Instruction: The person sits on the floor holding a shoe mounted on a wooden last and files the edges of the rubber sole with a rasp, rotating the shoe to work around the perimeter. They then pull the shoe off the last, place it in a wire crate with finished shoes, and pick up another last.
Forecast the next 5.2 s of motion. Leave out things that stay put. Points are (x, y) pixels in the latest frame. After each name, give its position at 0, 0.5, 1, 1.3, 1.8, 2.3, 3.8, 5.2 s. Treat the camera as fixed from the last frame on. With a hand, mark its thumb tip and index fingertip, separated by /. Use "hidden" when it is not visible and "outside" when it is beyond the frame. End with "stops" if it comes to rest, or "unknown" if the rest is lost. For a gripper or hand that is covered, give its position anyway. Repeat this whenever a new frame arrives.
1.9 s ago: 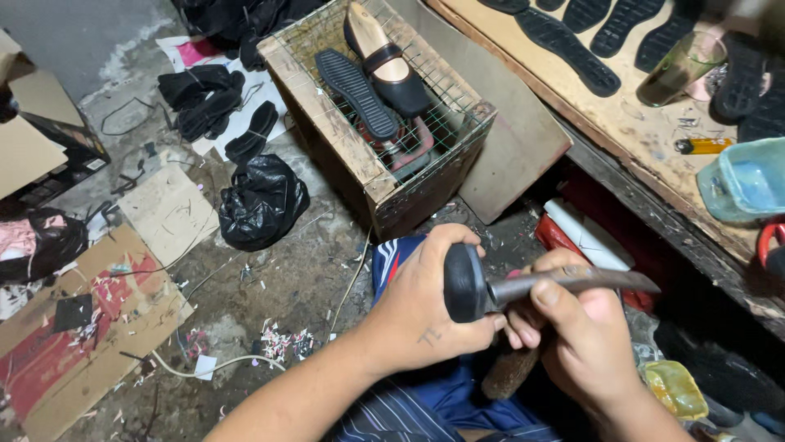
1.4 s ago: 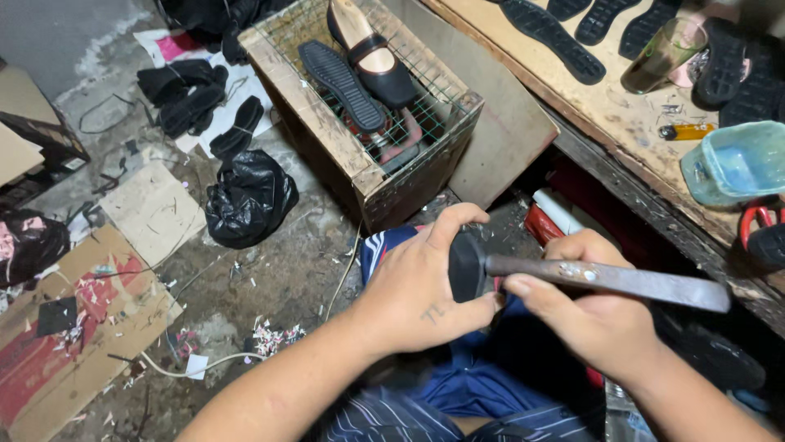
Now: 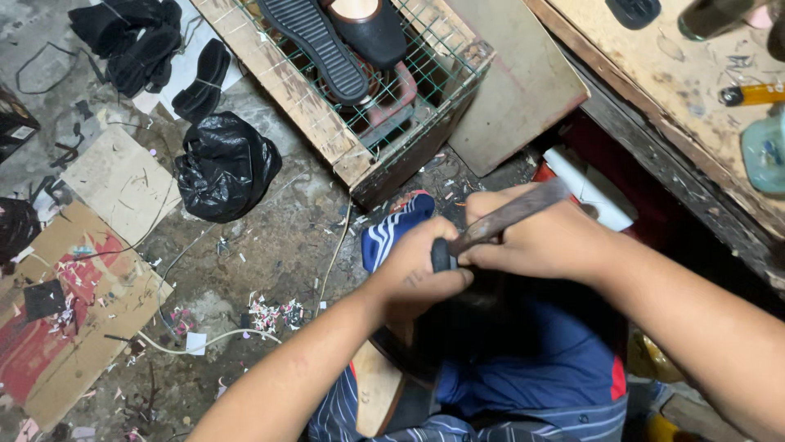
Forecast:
black strap shoe on wooden last: (417, 344) (478, 334) (486, 384) (470, 411) (488, 390) (519, 338) (375, 289) (365, 271)
cobbler's hammer with wooden handle: (509, 216) (631, 365) outside (614, 425) (634, 394) (626, 403) (516, 374) (491, 350)
left hand: (470, 278)/(460, 246) (507, 364)/(518, 257) (528, 419)/(512, 355) (511, 429)/(505, 384) (513, 412)/(503, 345) (491, 367)/(485, 304) (388, 311)/(395, 279) (373, 274)/(387, 261)
right hand: (470, 259)/(484, 242) (526, 350)/(573, 344) (534, 431)/outside (511, 420)/(562, 422) (512, 391)/(558, 373) (580, 380)/(599, 360) (455, 371)/(489, 369) (428, 359)/(462, 360)

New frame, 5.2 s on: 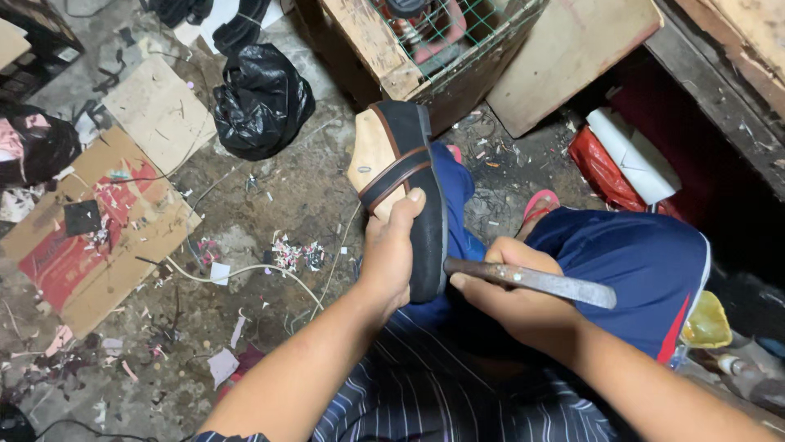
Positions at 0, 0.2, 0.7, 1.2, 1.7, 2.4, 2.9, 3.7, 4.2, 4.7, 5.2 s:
cobbler's hammer with wooden handle: (527, 280) (513, 292) (516, 317) (606, 264) (538, 327) (518, 315) (527, 329) (511, 317) (515, 311) (515, 315) (508, 265)
left hand: (414, 196)/(427, 189) (411, 184)/(415, 175) (412, 193)/(416, 183) (391, 184)/(420, 190) (401, 184)/(412, 174) (412, 184)/(414, 170) (404, 181)/(417, 172) (407, 181)/(413, 169) (413, 185)/(409, 166) (416, 188)/(414, 168) (405, 213)/(424, 182)
right hand: (461, 284)/(496, 288) (450, 279)/(485, 290) (452, 299)/(489, 308) (591, 302)/(610, 245) (505, 320)/(520, 269) (487, 297)/(495, 256) (496, 320)/(506, 277) (480, 302)/(488, 258) (479, 283)/(487, 242) (487, 296)/(494, 256) (471, 288)/(505, 226)

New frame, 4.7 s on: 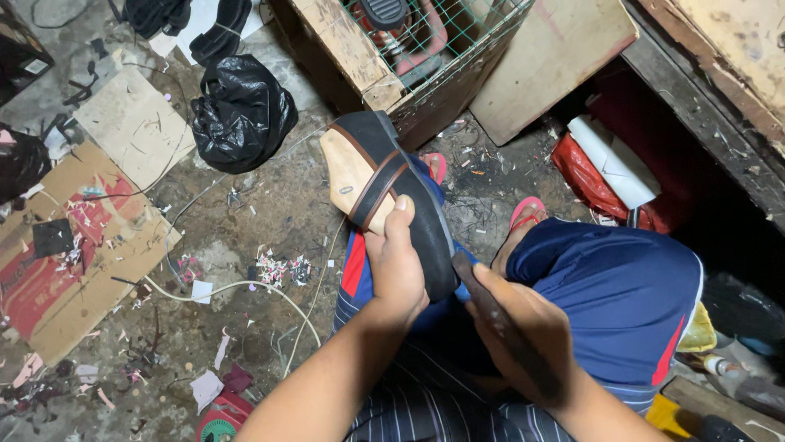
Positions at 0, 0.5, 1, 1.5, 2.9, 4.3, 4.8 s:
black strap shoe on wooden last: (392, 198) (399, 202) (404, 226) (439, 207) (526, 233) (535, 256) (528, 202)
cobbler's hammer with wooden handle: (504, 328) (496, 278) (522, 312) (596, 269) (629, 309) outside hidden
left hand: (401, 201)/(398, 180) (390, 227)/(409, 194) (384, 180)/(369, 145) (382, 171)/(374, 148) (477, 204)/(461, 178) (518, 288)/(554, 217) (542, 208)/(534, 166)
right hand: (476, 309)/(481, 268) (460, 301)/(491, 238) (491, 313)/(498, 273) (547, 264)/(565, 245) (603, 349)/(625, 340) (768, 306)/outside unknown

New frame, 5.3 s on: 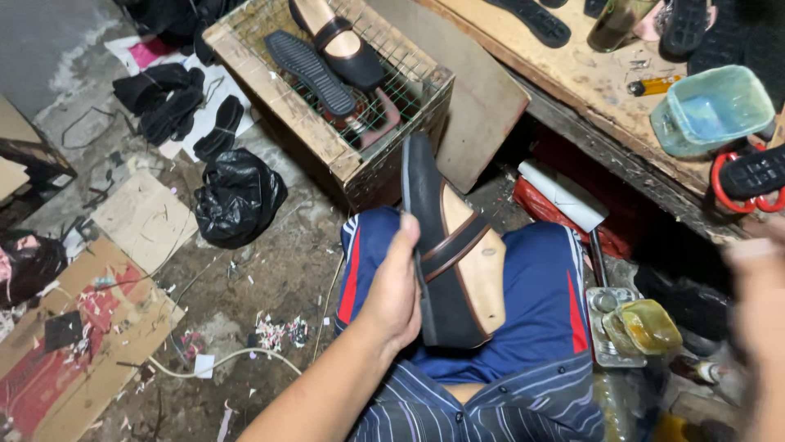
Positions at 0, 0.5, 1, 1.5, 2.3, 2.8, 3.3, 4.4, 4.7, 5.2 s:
black strap shoe on wooden last: (449, 246) (456, 229) (379, 228) (381, 247) (374, 236) (370, 250) (365, 231) (410, 266) (406, 251) (400, 249)
left hand: (413, 223)/(449, 217) (401, 224)/(430, 211) (351, 249)/(388, 200) (288, 198)/(291, 146) (386, 258)/(337, 169) (384, 265)/(362, 169) (390, 266)/(355, 166) (314, 244)/(338, 242) (327, 252)/(309, 209) (334, 252)/(310, 194)
right hand: (641, 272)/(691, 217) (478, 308)/(495, 242) (461, 313)/(468, 232) (470, 303)/(465, 246) (442, 282)/(434, 233) (408, 253)/(394, 218) (402, 268)/(399, 214) (503, 262)/(501, 216) (513, 260)/(514, 210) (497, 263)/(496, 220)

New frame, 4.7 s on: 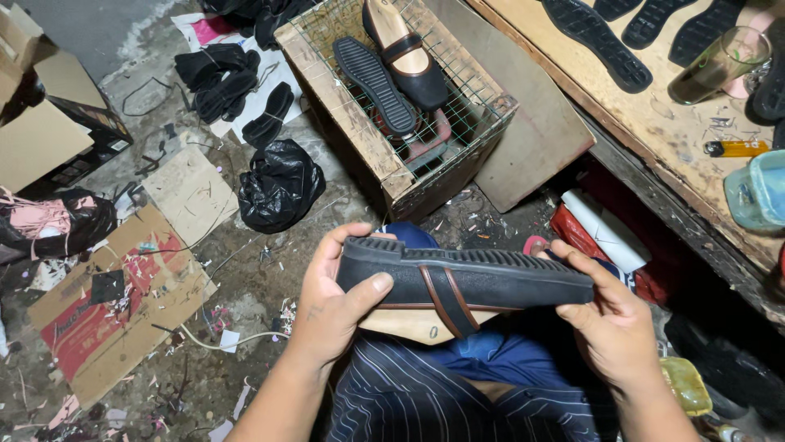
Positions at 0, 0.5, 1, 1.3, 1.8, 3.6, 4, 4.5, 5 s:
black strap shoe on wooden last: (456, 285) (449, 280) (453, 295) (450, 293) (452, 295) (492, 288) (495, 303) (478, 302) (475, 306)
cobbler's hammer with wooden handle: hidden hidden hidden hidden hidden outside (620, 375) (600, 362) (583, 371)
left hand: (384, 280)/(369, 232) (394, 285)/(374, 219) (426, 317)/(407, 232) (453, 328)/(415, 227) (473, 335)/(461, 251) (510, 321)/(501, 249) (511, 333)/(513, 268) (493, 328)/(497, 269) (487, 327)/(495, 266)
right hand: (560, 308)/(568, 257) (540, 304)/(544, 260) (510, 303)/(501, 270) (494, 305)/(491, 267) (501, 289)/(473, 259) (769, 357)/outside (566, 369)/(567, 347) (532, 339)/(581, 342) (524, 353)/(567, 345)

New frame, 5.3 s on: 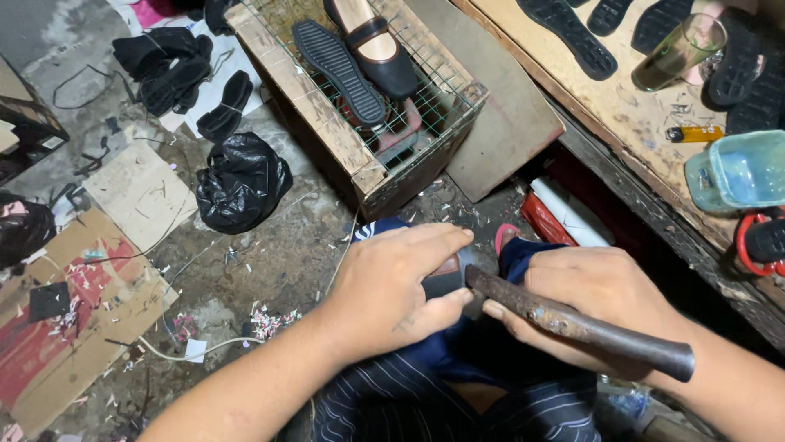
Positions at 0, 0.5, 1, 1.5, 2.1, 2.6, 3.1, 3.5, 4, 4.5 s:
black strap shoe on wooden last: (448, 277) (444, 282) (442, 310) (445, 280) (464, 301) (463, 357) (445, 273) (479, 268) (467, 302) (446, 314)
cobbler's hammer with wooden handle: (570, 324) (538, 362) (571, 335) (565, 314) (597, 354) (602, 369) (567, 324) (549, 313) (578, 278) (545, 276)
left hand: (464, 299)/(464, 238) (459, 306)/(458, 237) (459, 333)/(459, 271) (467, 314)/(464, 235) (470, 358)/(474, 255) (457, 404)/(493, 312) (468, 335)/(424, 222) (465, 290)/(457, 230) (446, 275)/(454, 219) (439, 250)/(446, 219)
right hand: (498, 319)/(521, 313) (513, 339)/(537, 328) (504, 337)/(534, 335) (494, 308)/(527, 309) (534, 343)/(587, 348) (539, 377)/(571, 368) (490, 358)/(506, 280) (494, 309)/(514, 257) (531, 268)/(520, 234) (505, 262)/(487, 244)

